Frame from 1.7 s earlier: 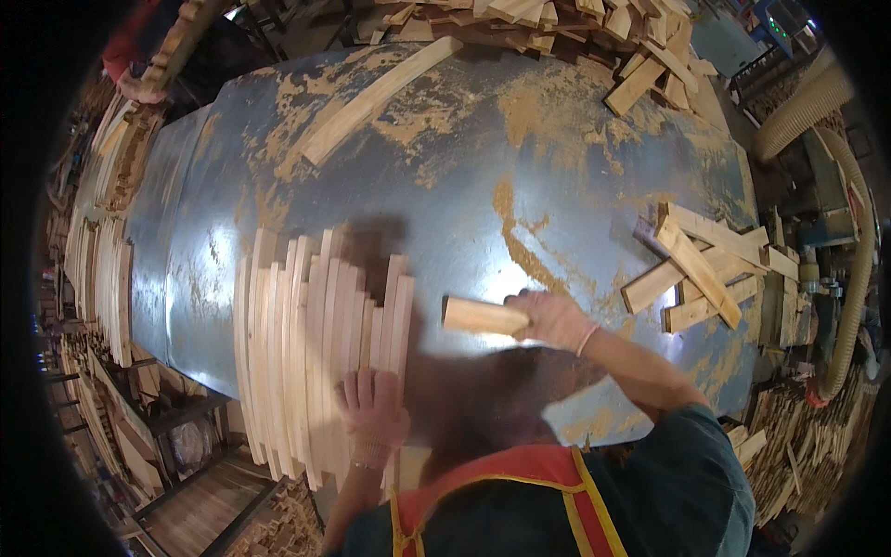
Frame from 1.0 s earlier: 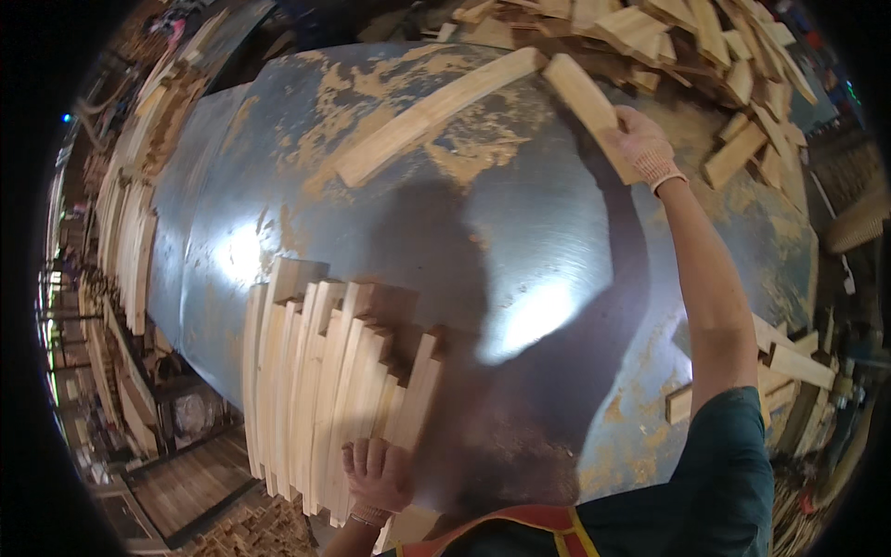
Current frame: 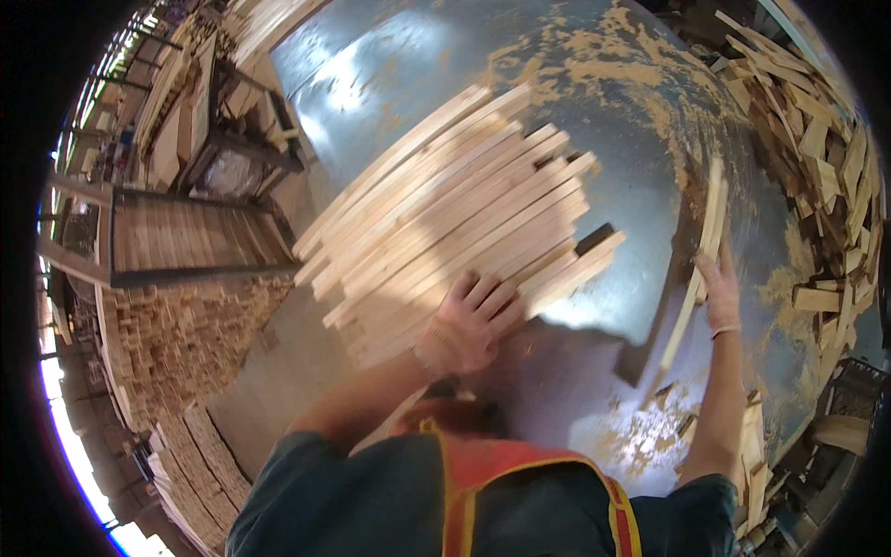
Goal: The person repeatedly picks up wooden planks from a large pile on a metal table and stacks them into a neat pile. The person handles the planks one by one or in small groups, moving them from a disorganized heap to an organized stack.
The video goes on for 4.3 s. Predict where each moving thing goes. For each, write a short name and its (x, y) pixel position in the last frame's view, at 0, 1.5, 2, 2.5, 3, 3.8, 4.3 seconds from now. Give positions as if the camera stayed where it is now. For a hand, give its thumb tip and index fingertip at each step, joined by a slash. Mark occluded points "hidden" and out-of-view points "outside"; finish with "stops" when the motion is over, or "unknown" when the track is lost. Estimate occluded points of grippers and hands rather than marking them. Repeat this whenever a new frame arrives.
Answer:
long wooden plank: (692, 290) (541, 345) hidden hidden hidden hidden hidden
bundle of wooden planks: hidden (502, 333) (500, 344) (463, 357) (509, 320) (661, 84) (532, 315)
knotted wooden plank: hidden (523, 317) (541, 293) (568, 327) (560, 333) (838, 304) (561, 359)
left hand: (498, 336)/(518, 302) (512, 316)/(483, 263) (491, 357)/(498, 311) (533, 308)/(546, 257) (506, 304)/(484, 262) (575, 251)/(593, 173) (461, 326)/(483, 294)
right hand: (699, 254)/(712, 238) (578, 278)/(613, 248) (622, 270)/(644, 222) (525, 355)/(588, 319) (547, 336)/(571, 328) (682, 367)/(805, 325) (553, 389)/(572, 362)

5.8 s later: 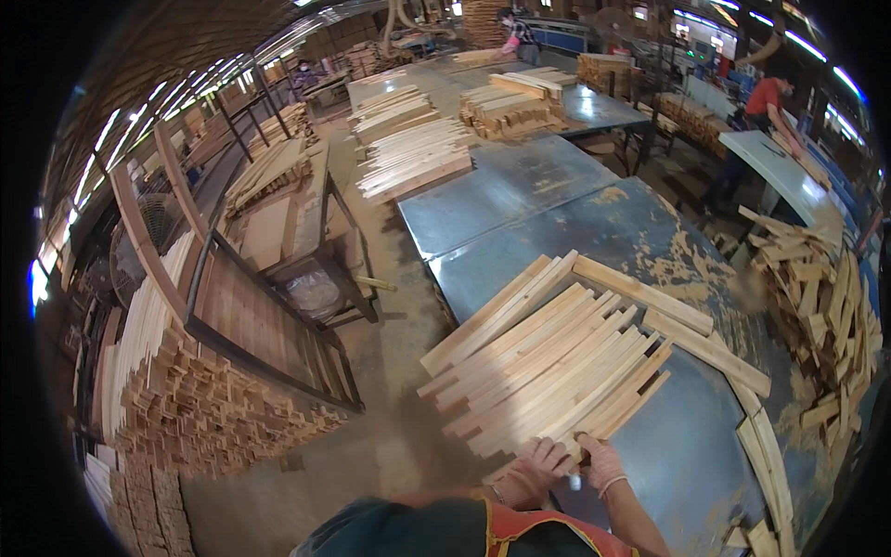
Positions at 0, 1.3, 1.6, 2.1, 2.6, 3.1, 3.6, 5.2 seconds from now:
large stack of wooden planks: (543, 369) (473, 207) (475, 208) (475, 208) (475, 208) (475, 208) (481, 211) (640, 175)
long wooden plank: (640, 292) (640, 292) (640, 292) (624, 271) (628, 279) (558, 286) hidden hidden
pale wooden plank: (707, 352) (685, 305) (700, 304) (702, 282) (644, 262) (561, 261) hidden hidden
short pale wooden plank: (738, 379) (738, 379) (738, 379) (738, 379) (695, 348) (563, 289) hidden hidden
pair of long wooden planks: hidden (763, 408) (763, 408) (757, 425) (735, 436) (735, 436) (735, 436) (563, 356)
left hand: (551, 483)/(570, 455) (473, 239)/(475, 221) (549, 276)/(555, 250) (632, 285)/(646, 267) (587, 294)/(591, 280) (518, 313)/(522, 282) (481, 269)/(484, 242) (523, 387)/(540, 372)
right hand: (580, 433)/(581, 441) (671, 339)/(676, 316) (684, 338)/(694, 321) (696, 423)/(713, 406) (689, 349)/(696, 356) (529, 313)/(542, 313) (628, 402)/(632, 407) (603, 413)/(598, 410)

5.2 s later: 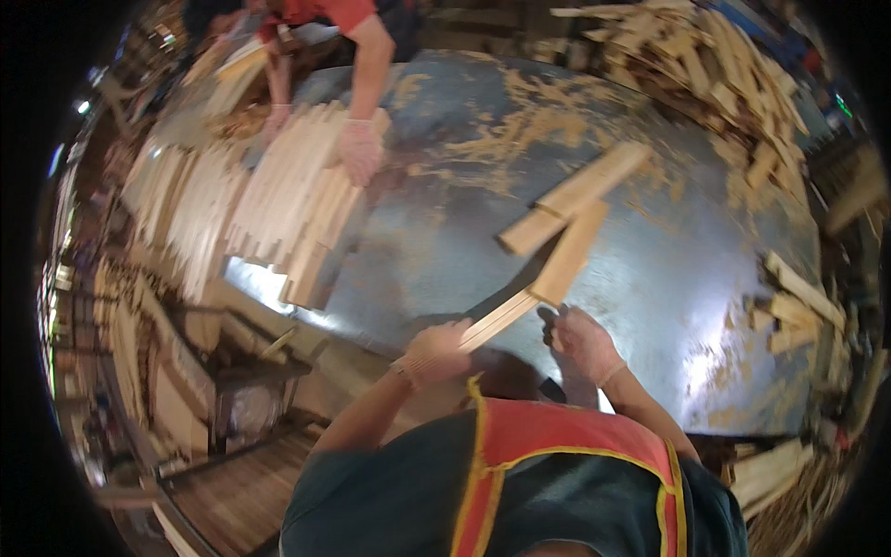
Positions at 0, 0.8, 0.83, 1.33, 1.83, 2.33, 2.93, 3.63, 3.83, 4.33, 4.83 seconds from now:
pair of long wooden planks: (490, 326) (653, 275) (656, 273) (656, 264) (616, 275) (543, 270) (544, 243) (544, 243) (544, 243) (544, 243) hidden
short wide wooden plank: (571, 253) (545, 261) (545, 261) (551, 260) (560, 255) (509, 250) hidden hidden hidden (440, 294) hidden
pair of overlapping wooden planks: (574, 198) (574, 198) (579, 170) (565, 189) (579, 216) (528, 231) hidden hidden hidden (456, 268) hidden
long knotted wooden plank: hidden hidden hidden hidden hidden (803, 334) (811, 338) (802, 332) (776, 336) (609, 301) (515, 276)
left hand: (476, 363)/(477, 332) (579, 237)/(572, 196) (562, 214)/(552, 172) (523, 264)/(524, 221) (525, 331)/(529, 284) (504, 313)/(483, 264) (557, 287)/(562, 238) (640, 334)/(630, 317) (630, 322)/(623, 318) (564, 323)/(544, 274) (457, 302)/(437, 263)
right hand: (568, 323)/(560, 320) (645, 272)/(638, 266) (643, 268)/(639, 264) (632, 261)/(628, 253) (588, 270)/(593, 265) (510, 306)/(515, 299) (774, 339)/(770, 344) (765, 323)/(763, 316) (696, 344)/(694, 335) (547, 390)/(537, 362) (706, 294)/(701, 274)

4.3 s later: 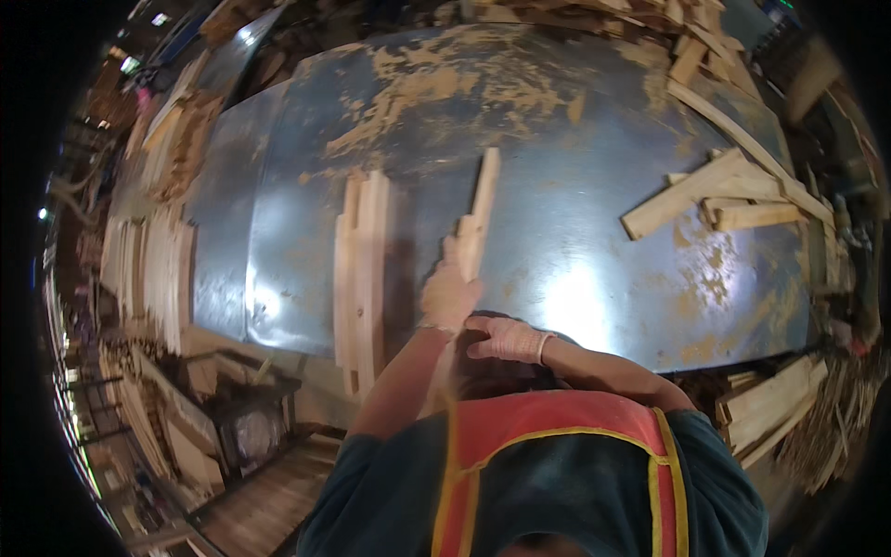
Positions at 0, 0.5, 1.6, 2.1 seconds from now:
long knotted wooden plank: (471, 251) (398, 250) hidden hidden
long pale wooden plank: (682, 194) (682, 184) (559, 186) (391, 273)
long wooden plank: hidden (741, 174) (678, 242) (536, 263)
left hand: (476, 281)/(443, 238) (374, 287)/(345, 257) (511, 274)/(522, 248) (394, 343)/(373, 317)
right hand: (468, 355)/(463, 327) (645, 212)/(635, 191) (654, 256)/(651, 251) (535, 290)/(533, 280)

